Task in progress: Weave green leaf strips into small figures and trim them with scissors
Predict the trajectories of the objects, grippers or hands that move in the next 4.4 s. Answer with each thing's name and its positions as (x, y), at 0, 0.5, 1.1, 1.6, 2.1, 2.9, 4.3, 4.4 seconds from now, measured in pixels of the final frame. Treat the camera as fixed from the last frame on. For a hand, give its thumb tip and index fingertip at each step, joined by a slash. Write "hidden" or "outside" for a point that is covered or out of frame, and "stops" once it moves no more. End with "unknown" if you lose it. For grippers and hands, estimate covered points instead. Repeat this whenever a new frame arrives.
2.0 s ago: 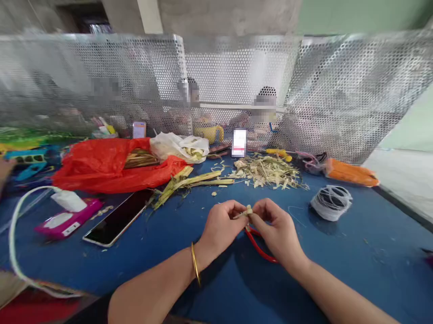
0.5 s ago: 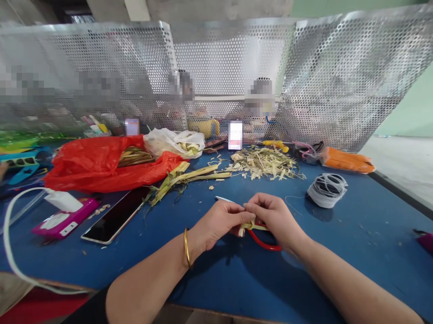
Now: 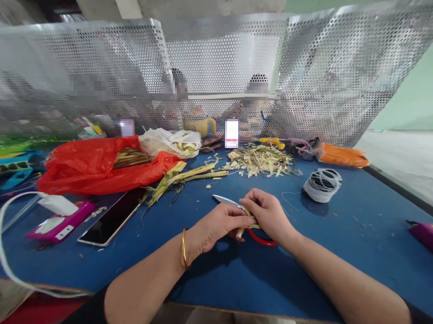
small cross-shaped woven leaf figure: (246, 222) (245, 207) (243, 205) (237, 194) (240, 201) (234, 199) (242, 211) (243, 213)
left hand: (259, 221)/(252, 229) (250, 206)/(251, 214) (249, 204)/(246, 211) (239, 192)/(241, 200) (246, 203)/(242, 199) (244, 195)/(241, 202) (257, 212)/(256, 225) (259, 214)/(258, 227)
right hand: (242, 199)/(247, 208) (251, 185)/(251, 195) (251, 190)/(256, 200) (236, 215)/(230, 211) (233, 231)/(230, 229) (241, 208)/(251, 222) (244, 198)/(243, 202) (240, 203)/(243, 212)

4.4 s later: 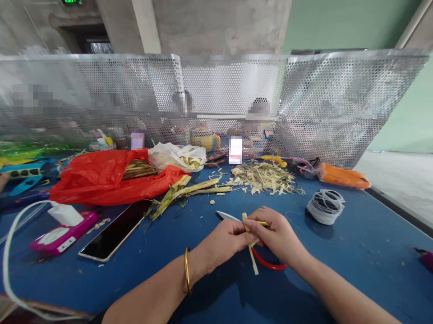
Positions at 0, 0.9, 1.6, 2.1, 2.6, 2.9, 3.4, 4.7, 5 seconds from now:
small cross-shaped woven leaf figure: (248, 231) (241, 228) (234, 216) (238, 220) (232, 218) (239, 217) (242, 216) (251, 216) (254, 220)
left hand: (265, 233)/(264, 248) (254, 218)/(253, 236) (246, 211)/(247, 219) (250, 225)/(247, 216) (246, 211)/(246, 215) (245, 214)/(247, 215) (242, 212)/(246, 208) (234, 199)/(248, 212) (251, 215)/(250, 222)
right hand: (245, 221)/(248, 231) (250, 213)/(254, 227) (246, 231)/(237, 229) (239, 251)/(239, 257) (247, 220)/(251, 231) (246, 221)/(256, 241) (247, 218)/(244, 227) (250, 215)/(248, 221) (250, 216)/(249, 224)

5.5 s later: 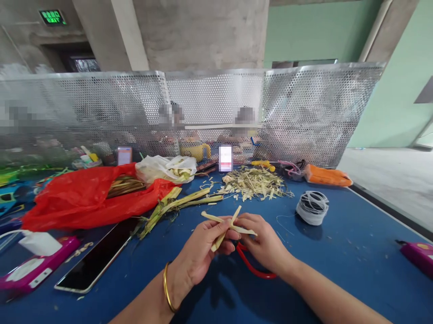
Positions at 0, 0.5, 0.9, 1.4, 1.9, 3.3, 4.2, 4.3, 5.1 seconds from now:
small cross-shaped woven leaf figure: (229, 225) (231, 227) (223, 225) (226, 219) (222, 219) stops
wide yellow-green husk leaf: (189, 198) (189, 198) (189, 198) (189, 198) (189, 198) (210, 192) (205, 198) (205, 201) (209, 208)
left hand: (233, 220)/(236, 222) (234, 222)/(236, 225) (233, 220)/(235, 223) (235, 221)/(237, 218) (211, 221)/(212, 209) (210, 188)/(204, 196) (201, 183)/(204, 194) (202, 183)/(206, 192) (204, 187)/(211, 198)
right hand: (239, 230)/(229, 230) (235, 233)/(228, 233) (237, 233)/(230, 230) (237, 228)/(242, 241) (257, 223)/(253, 226) (210, 183)/(217, 189) (209, 184)/(213, 188) unknown

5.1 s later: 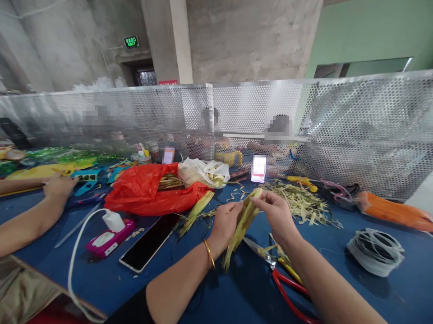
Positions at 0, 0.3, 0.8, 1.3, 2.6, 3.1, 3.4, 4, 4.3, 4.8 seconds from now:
wide yellow-green husk leaf: (244, 222) (244, 219) (263, 212) (241, 216) (240, 236) (244, 239) (246, 241) (244, 239) (240, 239) (240, 239)
folded yellow-green husk piece: hidden hidden (219, 190) (206, 212) stops
left hand: (244, 201)/(248, 213) (243, 206)/(246, 210) (217, 192)/(220, 189) (251, 204)/(245, 210) (239, 211)/(244, 212) (241, 210)/(247, 210) (241, 212)/(247, 212) (237, 212)/(242, 223) (236, 210)/(241, 219) (242, 206)/(244, 213)
right hand: (251, 197)/(256, 204) (253, 198)/(256, 196) (273, 183)/(279, 187) (252, 199)/(251, 197) (244, 203)/(244, 206) (246, 202)/(245, 205) (246, 204)/(245, 205) (245, 209)/(245, 212) stops

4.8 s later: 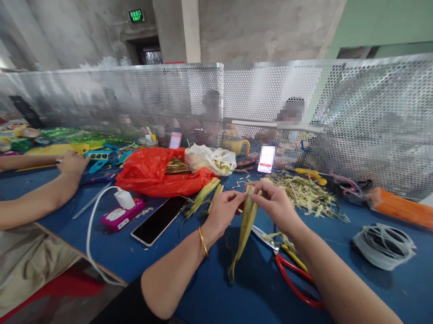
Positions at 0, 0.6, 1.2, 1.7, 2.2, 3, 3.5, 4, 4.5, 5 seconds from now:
wide yellow-green husk leaf: (246, 224) (245, 230) (234, 196) (229, 203) (239, 219) (240, 222) (237, 222) (231, 208) (227, 196) (238, 195)
pale thin leaf strip: hidden hidden (278, 187) (268, 178) (262, 194) stops
pale thin leaf strip: hidden hidden hidden hidden hidden hidden hidden (269, 176) (275, 167) (264, 215)
left hand: (250, 193)/(251, 200) (257, 204)/(255, 207) (225, 184)/(226, 191) (221, 182)/(222, 190) (239, 195)/(239, 200) (244, 192)/(245, 201) (249, 198)/(247, 207) unknown
right hand: (251, 195)/(254, 198) (249, 203)/(248, 205) (298, 175)/(299, 176) (288, 174)/(291, 168) (244, 193)/(252, 190) (253, 194)/(249, 181) (257, 195)/(252, 199) (308, 172)/(303, 168) (294, 178)/(294, 187) (260, 187)/(258, 179)

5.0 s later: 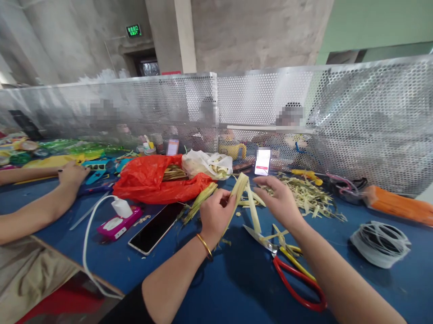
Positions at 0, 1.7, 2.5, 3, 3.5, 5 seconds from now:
wide yellow-green husk leaf: (234, 198) (234, 217) (232, 205) (239, 213) (237, 209) (193, 213)
left hand: (233, 196)/(232, 200) (241, 199)/(240, 211) (233, 197)/(233, 204) (240, 202)/(241, 207) (239, 197)/(242, 201) (225, 191)/(228, 191)
right hand: (255, 189)/(253, 182) (251, 198)/(249, 203) (288, 178)/(282, 180) (247, 191)/(255, 198) (250, 194)/(250, 180) (292, 185)/(292, 191)

